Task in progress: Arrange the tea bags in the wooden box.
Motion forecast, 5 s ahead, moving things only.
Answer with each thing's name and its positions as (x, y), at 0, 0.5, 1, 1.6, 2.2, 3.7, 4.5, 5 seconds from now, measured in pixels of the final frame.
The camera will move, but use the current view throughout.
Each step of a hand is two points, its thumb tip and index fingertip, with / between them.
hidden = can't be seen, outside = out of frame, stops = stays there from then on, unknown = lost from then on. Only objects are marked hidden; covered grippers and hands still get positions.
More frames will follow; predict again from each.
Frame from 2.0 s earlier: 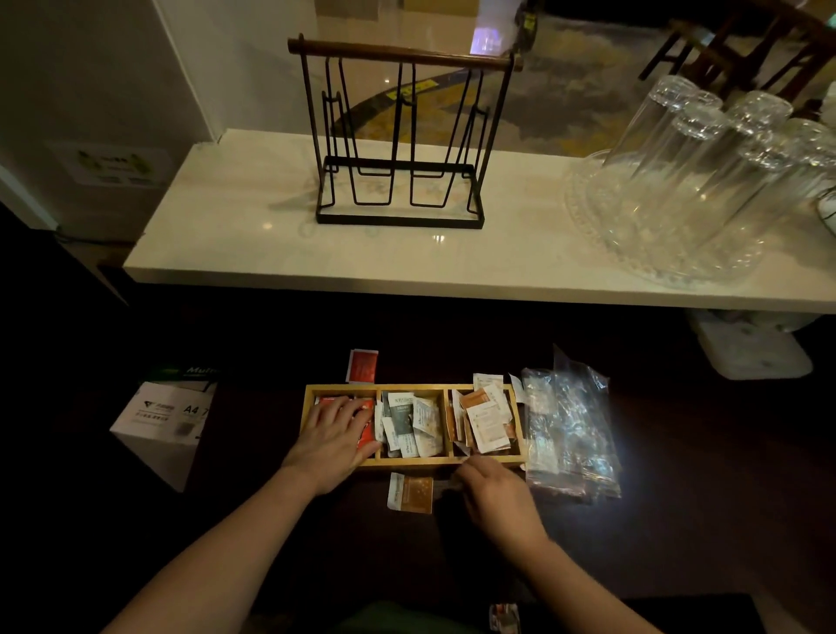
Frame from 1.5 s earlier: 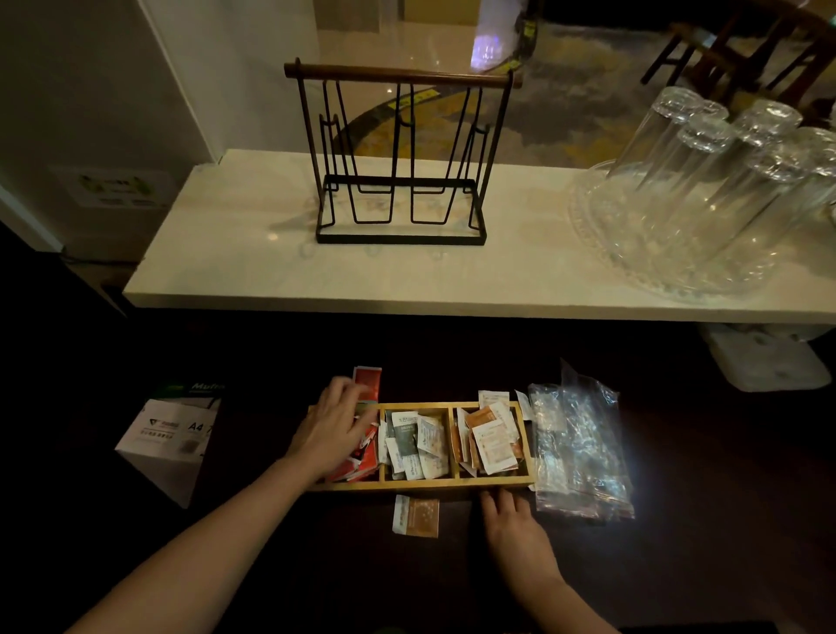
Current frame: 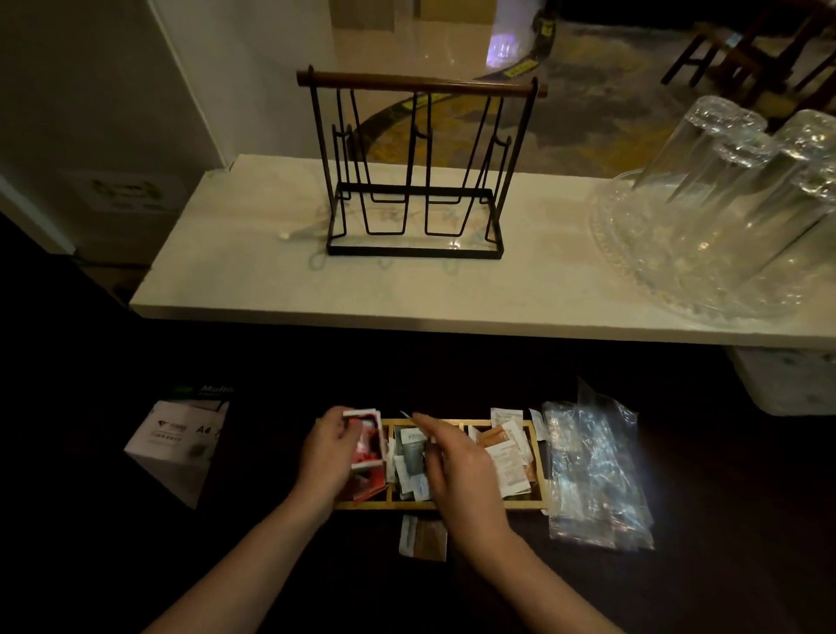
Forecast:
red tea bag: (364, 438) (339, 452) hidden hidden hidden hidden hidden hidden
brown and white tea bag: (423, 537) (423, 537) (404, 541) (446, 500) hidden hidden hidden hidden
brown and white tea bag: (538, 424) (538, 424) (538, 424) (538, 424) (538, 424) (564, 423) hidden hidden
brown and white tea bag: hidden hidden hidden hidden hidden (573, 500) (555, 487) (552, 481)
clear plastic bag: (596, 472) (596, 472) (596, 472) (596, 472) (609, 470) (652, 479) stops
left hand: (358, 418)/(366, 412) (338, 440)/(332, 409) (383, 473)/(364, 455) (385, 470)/(363, 446) (485, 436)/(501, 408) (524, 509)/(511, 438) (486, 465)/(522, 442) (525, 488)/(525, 443)
right hand: (426, 440)/(411, 410) (418, 507)/(393, 509) (419, 554)/(407, 516) (450, 519)/(437, 496) (554, 464)/(566, 441) (577, 438)/(562, 423) (563, 497)/(559, 478) (559, 487)/(555, 469)

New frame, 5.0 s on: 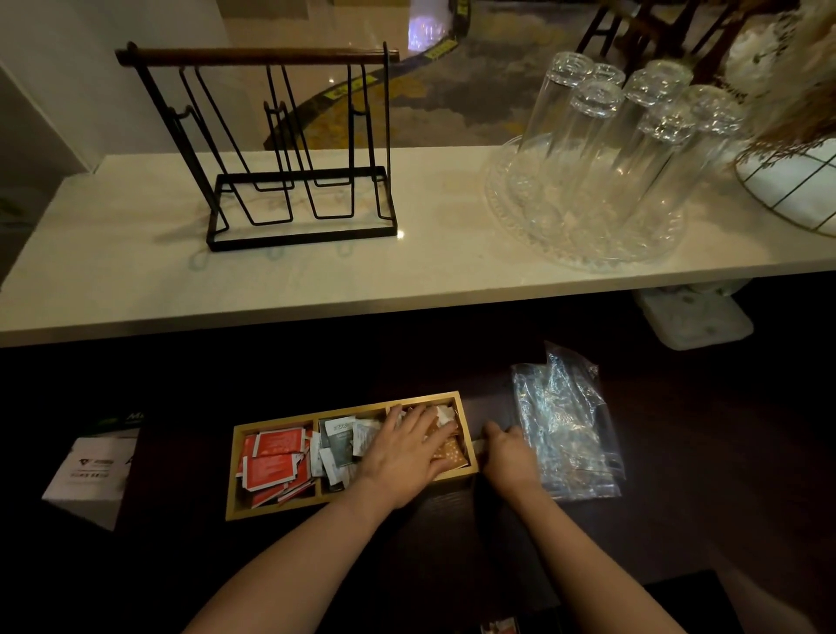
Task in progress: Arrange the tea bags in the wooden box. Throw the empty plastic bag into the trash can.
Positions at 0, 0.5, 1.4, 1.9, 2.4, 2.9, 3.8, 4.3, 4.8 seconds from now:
brown and white tea bag: (479, 446) (485, 417) hidden hidden hidden hidden hidden hidden hidden
clear plastic bag: (567, 427) (567, 427) (567, 427) (567, 427) (567, 427) (533, 402) (354, 475) (318, 497) (321, 502)
left hand: (451, 457)/(450, 414) (410, 446)/(394, 394) (417, 464)/(413, 409) (430, 509)/(430, 451) (435, 496)/(439, 435) (431, 502)/(436, 438) (344, 480)/(288, 393) (235, 447)/(296, 431) (282, 451)/(307, 470)
right hand: (490, 451)/(486, 434) (481, 431)/(480, 401) (411, 446)/(411, 406) (428, 458)/(444, 412) (510, 436)/(520, 401) (534, 432)/(522, 403) (407, 456)/(391, 411) (383, 424)/(382, 389) (368, 458)/(369, 417)

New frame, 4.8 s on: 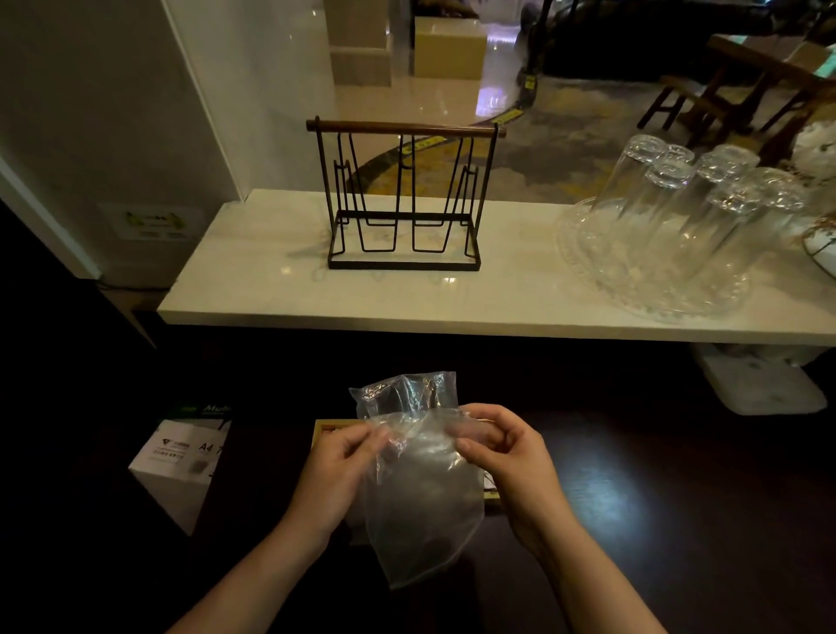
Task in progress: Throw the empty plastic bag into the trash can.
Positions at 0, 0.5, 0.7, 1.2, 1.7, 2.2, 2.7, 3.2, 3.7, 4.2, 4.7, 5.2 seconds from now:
clear plastic bag: (418, 473) (420, 467) (419, 480) (422, 482) (406, 477) (405, 445) (383, 487) (329, 452) (403, 413) (610, 541) outside outside
left hand: (385, 429)/(405, 448) (371, 427)/(392, 437) (373, 436)/(382, 456) (390, 484)/(397, 441) (389, 438)/(382, 432) (371, 448)/(382, 420) (314, 427)/(351, 422) (310, 486)/(323, 486) (381, 468)/(381, 433) (518, 546)/(540, 544) (656, 624)/(675, 620) (657, 623)/(675, 617)
right hand: (453, 448)/(457, 414) (459, 453)/(458, 420) (460, 466)/(460, 443) (455, 418)/(465, 401) (419, 456)/(416, 430) (427, 459)/(425, 413) (439, 470)/(433, 494) (372, 484)/(385, 419) (383, 446)/(372, 474) (548, 559)/(547, 545) outside outside

